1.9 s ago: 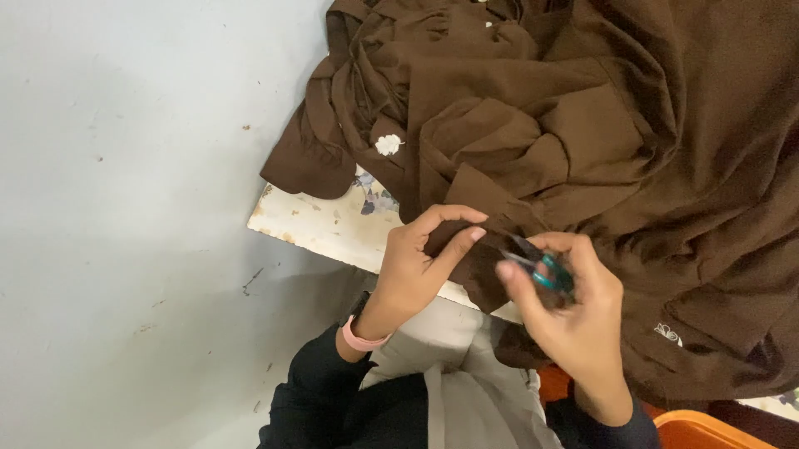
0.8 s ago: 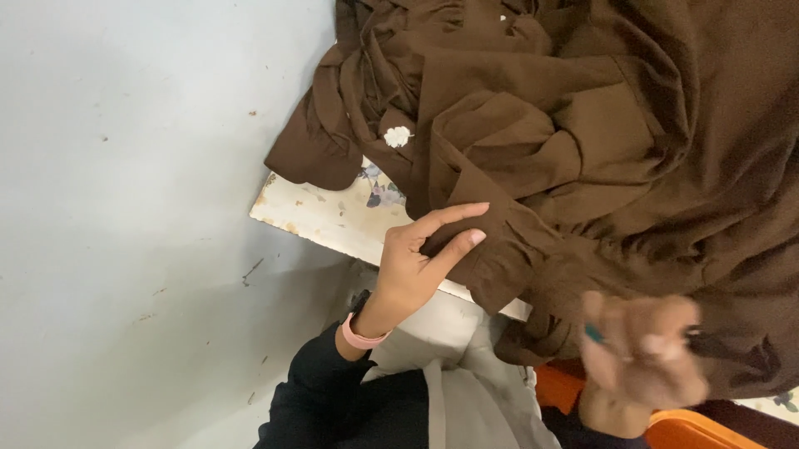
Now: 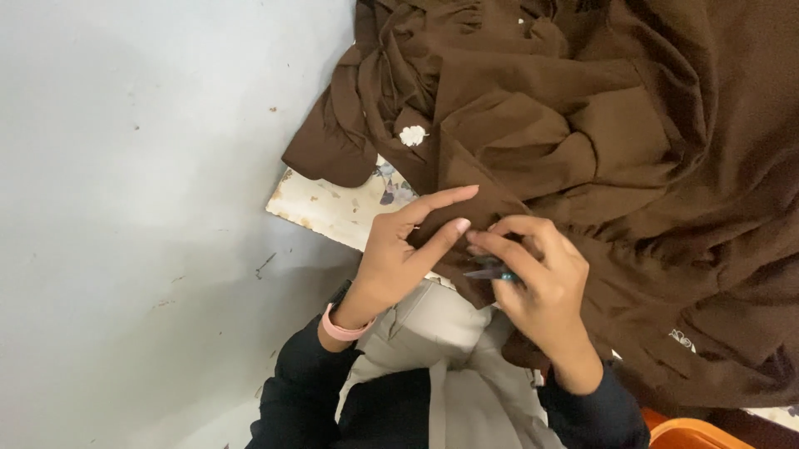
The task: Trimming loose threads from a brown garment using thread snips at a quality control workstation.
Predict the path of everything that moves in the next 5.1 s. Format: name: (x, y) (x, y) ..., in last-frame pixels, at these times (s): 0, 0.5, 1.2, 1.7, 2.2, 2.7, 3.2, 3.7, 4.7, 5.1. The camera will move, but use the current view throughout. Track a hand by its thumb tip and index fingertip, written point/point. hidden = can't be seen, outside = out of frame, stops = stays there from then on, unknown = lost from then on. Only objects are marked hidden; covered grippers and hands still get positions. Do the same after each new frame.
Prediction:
teal and black thread snips: (496, 272) (636, 230) (489, 248) (449, 291) (486, 263) (491, 255) (471, 261) (504, 231) (513, 280) (517, 296)
brown embroidered garment: (637, 206) (625, 202) (628, 199) (618, 198) (618, 202) (611, 201) (605, 203) (601, 204) (602, 206) (614, 202)
left hand: (464, 222)/(471, 189) (425, 204)/(435, 178) (326, 192)/(322, 151) (417, 220)/(424, 220) (432, 261)/(425, 198) (426, 239)/(427, 240) (409, 234)/(411, 243) (423, 258)/(421, 245) (382, 226)/(383, 218) (386, 203)/(400, 184)
right hand: (493, 243)/(475, 237) (625, 217)/(610, 202) (478, 228)/(465, 224) (428, 276)/(431, 267) (452, 243)/(452, 250) (458, 266)/(485, 231) (456, 256)/(479, 261) (466, 215)/(462, 214) (476, 281)/(478, 269) (489, 295)/(488, 292)

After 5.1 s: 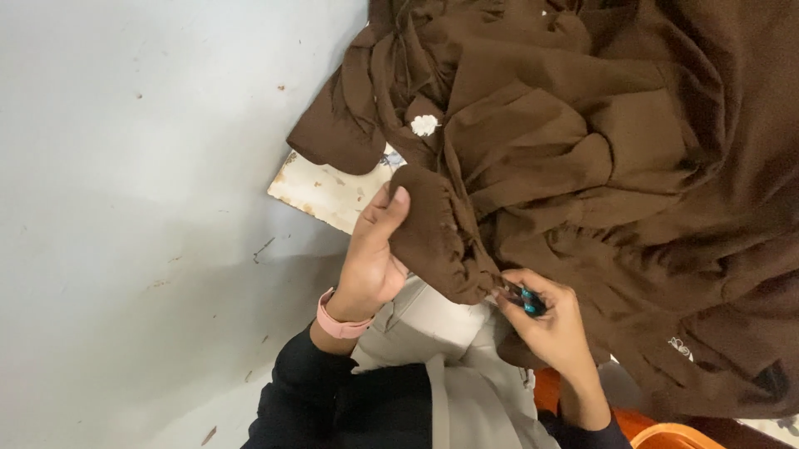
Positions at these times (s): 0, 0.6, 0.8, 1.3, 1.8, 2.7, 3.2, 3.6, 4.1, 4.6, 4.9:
teal and black thread snips: (526, 298) (565, 275) (570, 265) (540, 271) (556, 267) (500, 269) (551, 278) (540, 288) (528, 280) (546, 233) (582, 230)
brown embroidered garment: (637, 210) (656, 212) (656, 211) (650, 210) (649, 209) (644, 210) (644, 210) (639, 208) (638, 210) (630, 214) (627, 210)
left hand: (401, 195)/(416, 175) (483, 263)/(485, 239) (485, 263)/(489, 244) (478, 264)/(489, 249) (465, 250)/(470, 265) (466, 255)/(472, 275) (460, 276)/(467, 299) (455, 286)/(461, 289) (447, 285)/(459, 288) (448, 231)/(438, 231) (406, 190)/(412, 182)
right hand: (497, 295)/(496, 292) (513, 260)/(519, 234) (524, 238)/(526, 235) (508, 257)/(513, 257) (514, 259)/(534, 226) (499, 272)/(511, 260) (501, 263)/(503, 260) (515, 282)/(522, 284) (506, 278)/(515, 272) (512, 219)/(513, 221) (551, 189)/(565, 178)

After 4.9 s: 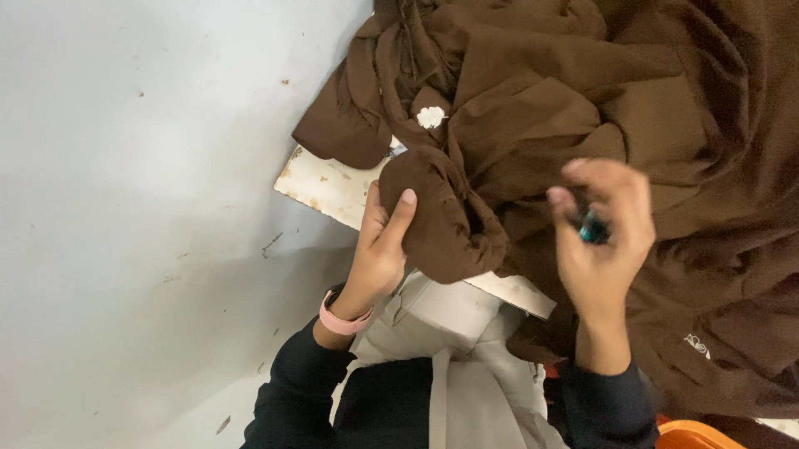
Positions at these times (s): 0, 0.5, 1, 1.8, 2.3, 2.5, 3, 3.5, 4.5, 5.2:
teal and black thread snips: (589, 227) (514, 280) (528, 283) (565, 275) (555, 278) (540, 266) (557, 286) (553, 291) (547, 296) (587, 291)
brown embroidered garment: (637, 206) (644, 208) (634, 209) (646, 206) (659, 202) (657, 201) (659, 198) (654, 204) (659, 203) (652, 202)
left hand: (407, 187)/(414, 178) (425, 219)/(407, 179) (425, 270)/(423, 233) (462, 241)/(468, 244) (472, 264)/(480, 266) (473, 267)/(481, 267) (469, 269)/(478, 273) (471, 286)/(494, 292) (474, 282)/(493, 284) (445, 246)/(445, 253)
right hand: (557, 184)/(571, 172) (484, 260)/(470, 302) (499, 266)/(512, 266) (539, 257)/(569, 236) (543, 274)/(558, 270) (543, 267)/(551, 264) (536, 282)/(541, 271) (551, 297)/(558, 281) (533, 294)/(549, 281) (556, 279)/(594, 235)

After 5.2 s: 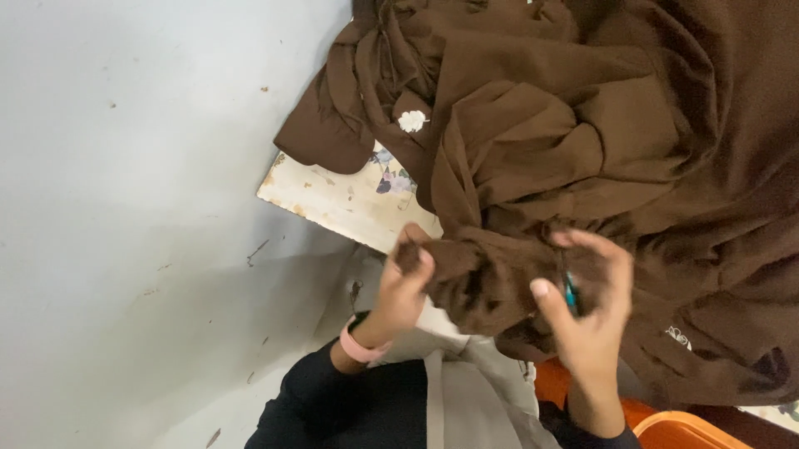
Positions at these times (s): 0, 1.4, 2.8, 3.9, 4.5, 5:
teal and black thread snips: (568, 291) (467, 312) (450, 340) (720, 323) (695, 239) (677, 176)
brown embroidered garment: (627, 202) (631, 207) (659, 209) (577, 152) (631, 181) (635, 178)
left hand: (428, 250)/(428, 256) (444, 281)/(450, 281) (458, 310)/(456, 291) outside (532, 234)/(554, 197) (437, 137)/(480, 122)
right hand: (538, 279)/(574, 235) (474, 283)/(459, 272) (474, 291)/(459, 300) (702, 275)/(746, 267) outside (672, 183)/(620, 138)

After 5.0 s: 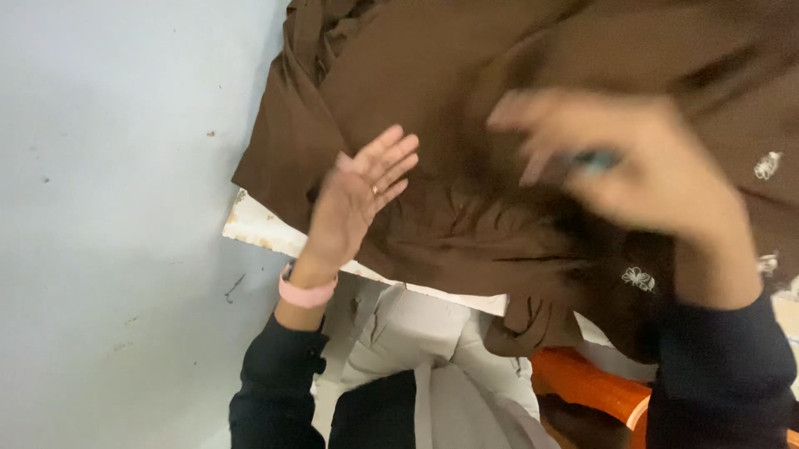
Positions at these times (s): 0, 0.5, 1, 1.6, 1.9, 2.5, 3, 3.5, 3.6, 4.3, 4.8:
teal and black thread snips: (592, 161) (660, 206) (587, 222) (492, 242) (470, 243) (469, 249) (467, 248) (464, 254) (463, 254) (470, 267) (497, 274)
brown embroidered garment: (556, 168) (536, 167) (534, 165) (535, 167) (536, 172) (535, 175) (537, 178) (534, 179) (531, 178) (530, 181) (521, 182)
left hand: (357, 156)/(406, 134) (290, 146)/(314, 129) (348, 179)/(361, 162) (396, 208)/(382, 217) (412, 227)/(402, 224) (418, 235)/(412, 216) (414, 240)/(409, 225) (409, 243)/(403, 229) (410, 242)/(404, 228) (410, 258)/(385, 256) (434, 269)/(423, 242)
right hand: (590, 168)/(534, 132) (663, 228)/(631, 187) (682, 252)/(701, 201) (470, 241)/(494, 219) (446, 243)/(463, 228) (451, 245)/(458, 238) (449, 244)/(456, 237) (445, 249)/(455, 240) (445, 248)/(455, 239) (442, 247)/(446, 245) (464, 251)/(466, 253)

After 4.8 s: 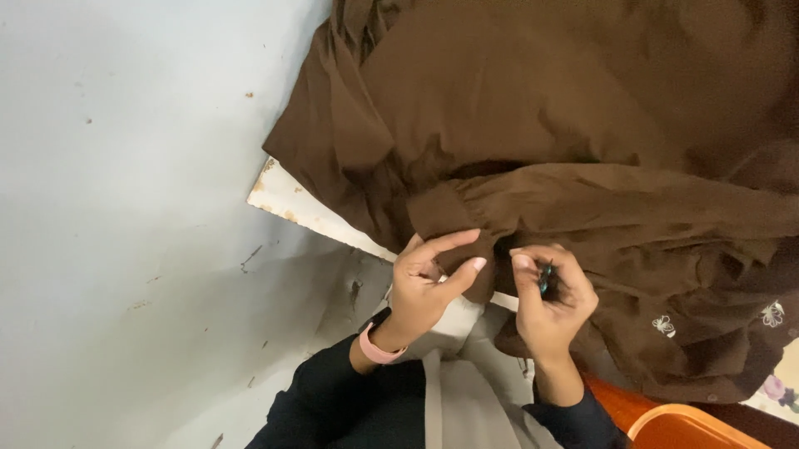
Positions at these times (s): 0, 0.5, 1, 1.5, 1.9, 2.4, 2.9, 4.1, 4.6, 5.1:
teal and black thread snips: (547, 279) (516, 306) (513, 278) (512, 280) (513, 282) (530, 280) (511, 311) (501, 266) (503, 272) (505, 271)
left hand: (477, 266)/(469, 237) (471, 249)/(466, 216) (470, 257)/(459, 212) (478, 265)/(467, 227) (478, 267)/(466, 234) (480, 271)/(457, 222) (451, 236)/(410, 162) (468, 265)/(457, 190) (463, 251)/(475, 254) (472, 260)/(485, 260)
right hand: (513, 252)/(515, 254) (489, 300)/(485, 306) (493, 274)/(507, 258) (490, 274)/(502, 262) (490, 276)/(500, 262) (510, 276)/(526, 263) (493, 282)/(487, 284) (508, 272)/(514, 261) (514, 276)/(518, 270) (519, 272)/(520, 270)

